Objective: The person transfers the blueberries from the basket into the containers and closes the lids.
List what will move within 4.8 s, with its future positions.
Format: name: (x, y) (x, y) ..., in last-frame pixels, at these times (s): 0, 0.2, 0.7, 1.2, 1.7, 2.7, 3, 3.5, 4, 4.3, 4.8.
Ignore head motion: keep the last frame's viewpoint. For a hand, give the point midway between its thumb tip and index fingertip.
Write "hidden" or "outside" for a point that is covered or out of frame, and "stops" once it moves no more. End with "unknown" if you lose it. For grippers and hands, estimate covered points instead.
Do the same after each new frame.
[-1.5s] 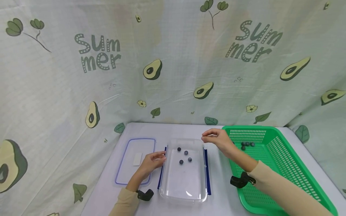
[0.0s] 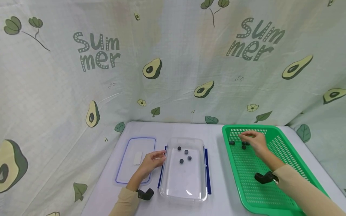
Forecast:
blueberry: (244, 147) (244, 147) (244, 148) (244, 146) (244, 145) (238, 135) (231, 135) (218, 135) (203, 138) (194, 143) (188, 150)
right hand: (243, 136) (245, 139) (246, 147) (247, 149) (248, 147) (240, 136) (234, 135) (221, 135) (205, 139) (197, 144) (191, 152)

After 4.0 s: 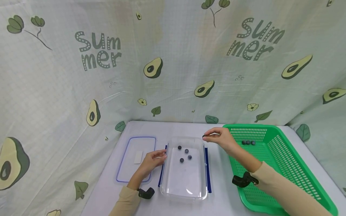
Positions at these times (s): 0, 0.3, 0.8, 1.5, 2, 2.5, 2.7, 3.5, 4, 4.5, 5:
blueberry: (204, 136) (195, 141) (189, 148) (171, 172) stops
right hand: (206, 138) (198, 144) (191, 151) (193, 151) (204, 140) (222, 133) (227, 132) (238, 138) (237, 141) stops

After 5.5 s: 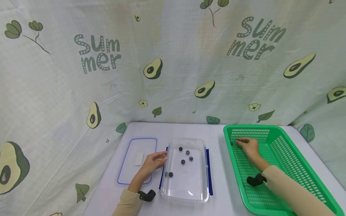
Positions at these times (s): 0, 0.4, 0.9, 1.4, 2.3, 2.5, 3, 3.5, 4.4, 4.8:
blueberry: (237, 140) (238, 134) (237, 131) (229, 131) (207, 137) (202, 139) (194, 146) (192, 151) (174, 172) (174, 172)
right hand: (240, 142) (242, 135) (241, 132) (232, 132) (209, 138) (205, 141) (196, 148) (194, 153) (203, 143) (218, 137)

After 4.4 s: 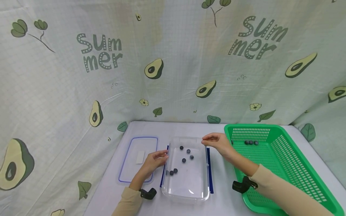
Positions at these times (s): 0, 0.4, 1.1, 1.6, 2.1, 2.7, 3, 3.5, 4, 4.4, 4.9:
blueberry: (232, 143) (232, 143) (232, 143) (232, 143) (232, 143) (233, 142) (232, 142) (233, 141) (232, 139) (234, 134) (229, 129)
right hand: (204, 142) (219, 135) (237, 133) (240, 137) (238, 139) (235, 143) (236, 144) (236, 143) (236, 140) (238, 135) (233, 130)

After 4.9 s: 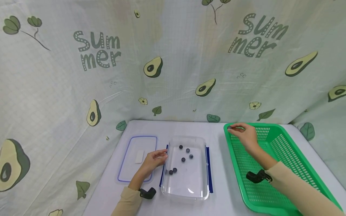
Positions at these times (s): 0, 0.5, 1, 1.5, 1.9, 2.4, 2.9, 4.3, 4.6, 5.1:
blueberry: (229, 128) (218, 128) (207, 136) (197, 146) (193, 150) (182, 165) stops
right hand: (233, 129) (221, 130) (210, 138) (200, 149) (197, 153) (196, 153) (203, 146) (248, 136) (250, 138) (249, 142)

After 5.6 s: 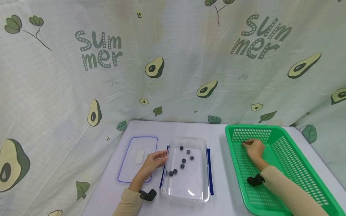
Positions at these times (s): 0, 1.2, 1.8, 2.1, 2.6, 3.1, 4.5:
blueberry: (243, 143) (242, 135) (230, 132) (222, 133) (208, 138) (198, 145) (186, 165)
right hand: (248, 145) (246, 136) (233, 133) (225, 135) (211, 140) (200, 148) (202, 147)

